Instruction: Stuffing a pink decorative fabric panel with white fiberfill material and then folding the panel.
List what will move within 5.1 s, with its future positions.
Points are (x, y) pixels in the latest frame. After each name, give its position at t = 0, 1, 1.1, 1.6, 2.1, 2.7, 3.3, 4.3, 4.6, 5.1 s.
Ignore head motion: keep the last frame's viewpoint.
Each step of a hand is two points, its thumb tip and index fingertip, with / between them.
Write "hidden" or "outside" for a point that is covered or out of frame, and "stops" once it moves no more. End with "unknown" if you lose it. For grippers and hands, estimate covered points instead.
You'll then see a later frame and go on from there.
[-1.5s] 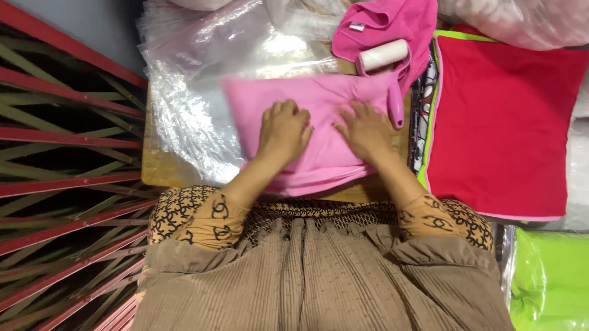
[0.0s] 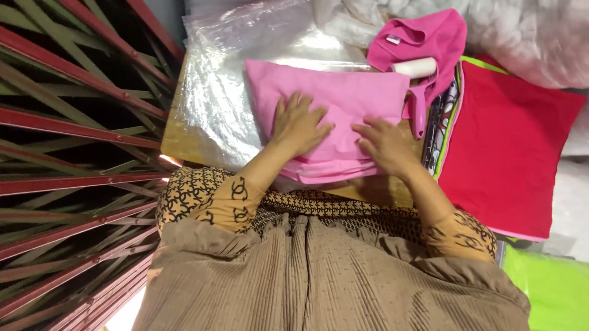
light pink fabric cover: (327, 120) (383, 78) (391, 76) (372, 115) (373, 118) (365, 108) (378, 107) (360, 118) (361, 116) (347, 120)
left hand: (332, 124)/(326, 111) (304, 14)/(299, 11) (314, 2)/(307, 2) (312, 104)/(301, 73) (300, 71)/(301, 74) (297, 89)/(296, 67) (299, 102)/(305, 68) (307, 130)/(311, 84) (302, 131)/(308, 89) (343, 108)/(342, 87)
right hand: (359, 141)/(350, 128) (504, 56)/(496, 54) (523, 47)/(517, 49) (449, 110)/(449, 108) (463, 102)/(457, 107) (452, 112)/(452, 106) (446, 128)/(447, 98) (403, 146)/(422, 100) (416, 126)/(427, 99) (358, 123)/(361, 107)

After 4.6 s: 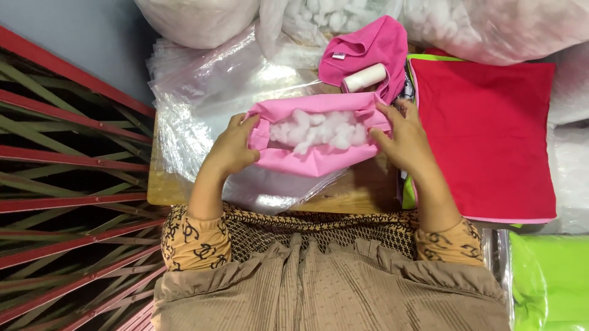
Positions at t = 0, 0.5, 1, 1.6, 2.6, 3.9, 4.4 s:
light pink fabric cover: (318, 134) (314, 138) (317, 140) (313, 148) (320, 149) stops
handful of white fiberfill: hidden hidden hidden hidden outside outside (311, 113)
left hand: (260, 160)/(261, 120) (306, 129)/(301, 109) (306, 142)/(298, 122) (294, 135)/(294, 120) (333, 39)/(320, 8) outside (311, 121)/(308, 104)
right hand: (371, 134)/(377, 105) (322, 139)/(323, 123) (326, 103)/(335, 93) (332, 142)/(334, 123) (350, 16)/outside outside (322, 120)/(317, 111)

